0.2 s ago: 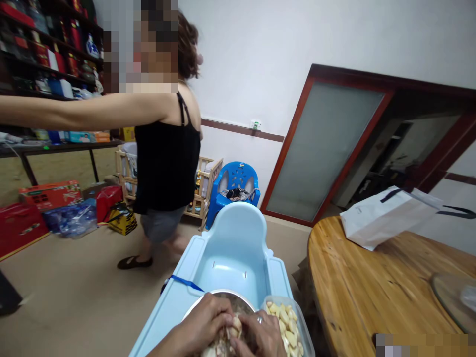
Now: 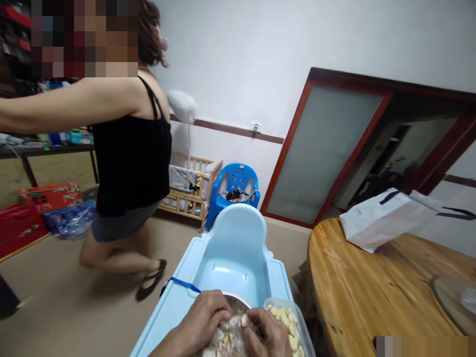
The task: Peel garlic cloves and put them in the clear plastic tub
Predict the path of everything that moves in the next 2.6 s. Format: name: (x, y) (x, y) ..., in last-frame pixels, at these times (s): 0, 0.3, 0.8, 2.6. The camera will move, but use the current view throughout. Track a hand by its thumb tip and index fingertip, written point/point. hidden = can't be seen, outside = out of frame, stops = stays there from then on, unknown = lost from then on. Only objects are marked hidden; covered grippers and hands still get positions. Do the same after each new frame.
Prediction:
left hand: (224, 313)/(231, 321) (218, 319)/(228, 324) (231, 329)/(232, 341) (231, 306)/(240, 313)
right hand: (246, 321)/(245, 323) (249, 323)/(244, 327) (241, 346)/(240, 333) (243, 323)/(242, 319)

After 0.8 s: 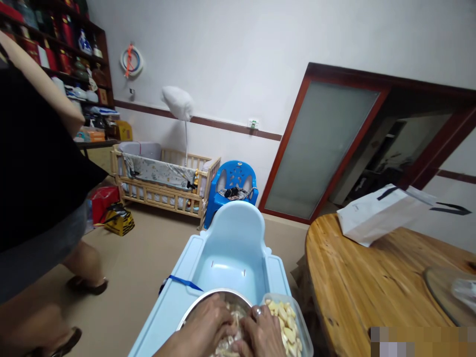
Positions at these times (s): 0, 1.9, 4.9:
left hand: (230, 325)/(232, 336) (230, 303)/(238, 309) (227, 321)/(235, 329)
right hand: (240, 341)/(240, 328) (242, 319)/(241, 315) (242, 319)/(241, 313)

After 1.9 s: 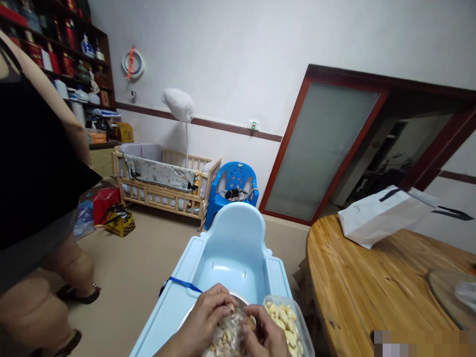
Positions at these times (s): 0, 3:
left hand: (230, 305)/(239, 311) (228, 324)/(235, 331)

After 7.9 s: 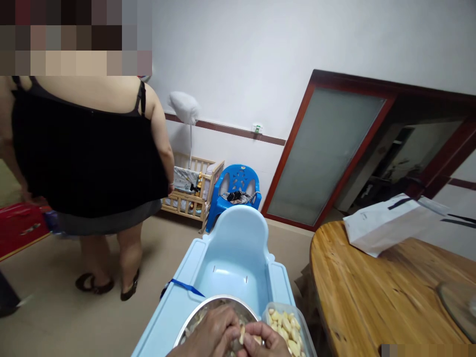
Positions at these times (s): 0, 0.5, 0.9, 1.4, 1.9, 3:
garlic clove: (244, 334) (250, 341) (253, 338) (257, 334) (255, 337) (249, 343)
left hand: (235, 325)/(232, 341) (233, 324)/(230, 338) (233, 317)/(226, 330) (223, 325)/(225, 331) (230, 332)/(241, 335) (228, 332)/(232, 342)

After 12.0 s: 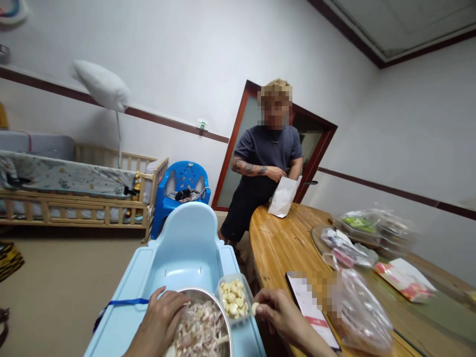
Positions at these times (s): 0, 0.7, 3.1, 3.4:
left hand: (183, 306)/(192, 302) (171, 303)/(191, 294) (203, 303)/(207, 303) (204, 307)/(205, 308)
right hand: (256, 307)/(252, 312) (209, 299)/(213, 287) (204, 310)/(202, 310) (206, 306)/(203, 309)

